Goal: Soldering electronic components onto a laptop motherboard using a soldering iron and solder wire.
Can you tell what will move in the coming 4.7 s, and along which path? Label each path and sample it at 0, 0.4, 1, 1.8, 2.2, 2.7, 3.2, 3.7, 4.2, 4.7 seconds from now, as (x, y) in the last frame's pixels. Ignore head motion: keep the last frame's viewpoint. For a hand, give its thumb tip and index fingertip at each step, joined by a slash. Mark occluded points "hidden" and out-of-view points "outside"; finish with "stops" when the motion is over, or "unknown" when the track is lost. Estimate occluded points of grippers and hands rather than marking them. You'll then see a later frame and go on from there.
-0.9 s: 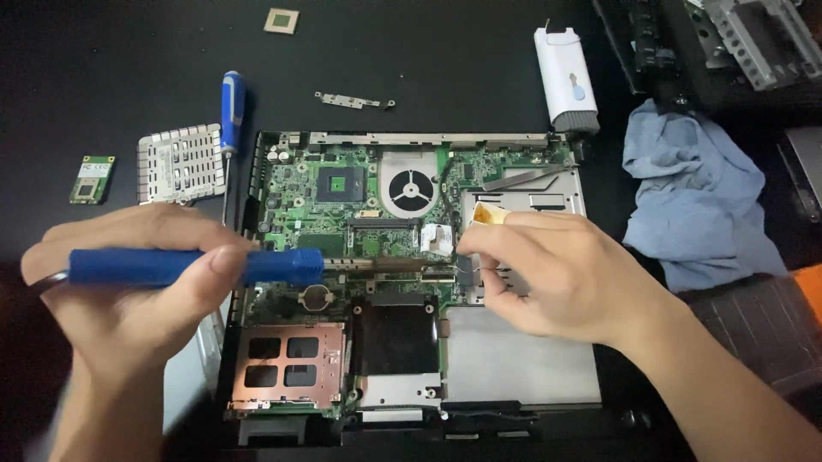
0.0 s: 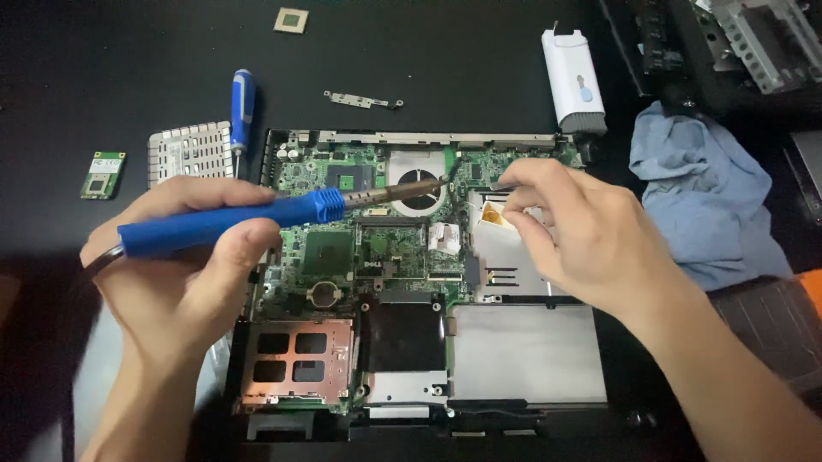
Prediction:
blue-handled soldering iron: (289, 212) (161, 186) (207, 221) (230, 225) (230, 225) (228, 223) (228, 224) (229, 224) (228, 224) (299, 218)
thin solder wire: (495, 205) (451, 213) (426, 237) (423, 236) (424, 235) (424, 234) (424, 233) (424, 233) (423, 232) (593, 157)
left hand: (266, 213)/(265, 198) (62, 175)/(91, 171) (156, 189)/(172, 192) (195, 200)/(201, 202) (190, 197)/(201, 202) (191, 196)/(198, 201) (189, 195)/(197, 202) (190, 193)/(197, 202) (192, 193)/(197, 203) (249, 186)/(255, 181)
right hand: (523, 214)/(513, 180) (472, 192)/(471, 177) (456, 211)/(431, 208) (457, 214)/(427, 203) (452, 214)/(424, 201) (454, 211)/(425, 200) (452, 211)/(425, 199) (449, 210)/(425, 199) (449, 207)/(426, 198) (600, 142)/(621, 106)

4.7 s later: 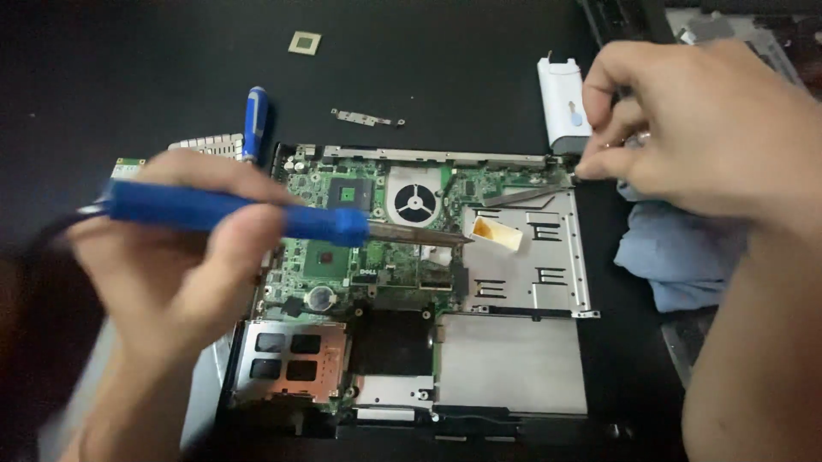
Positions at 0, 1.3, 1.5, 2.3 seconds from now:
blue-handled soldering iron: (298, 222) (442, 165) (441, 165) (424, 151)
thin solder wire: (573, 177) (605, 188) stops
left hand: (256, 192)/(262, 188) (482, 136)/(438, 150) (481, 138)/(434, 154) (471, 123)/(424, 141)
right hand: (580, 163)/(598, 132) (653, 172)/(629, 174) (640, 175)/(627, 175) (649, 170)/(618, 176)

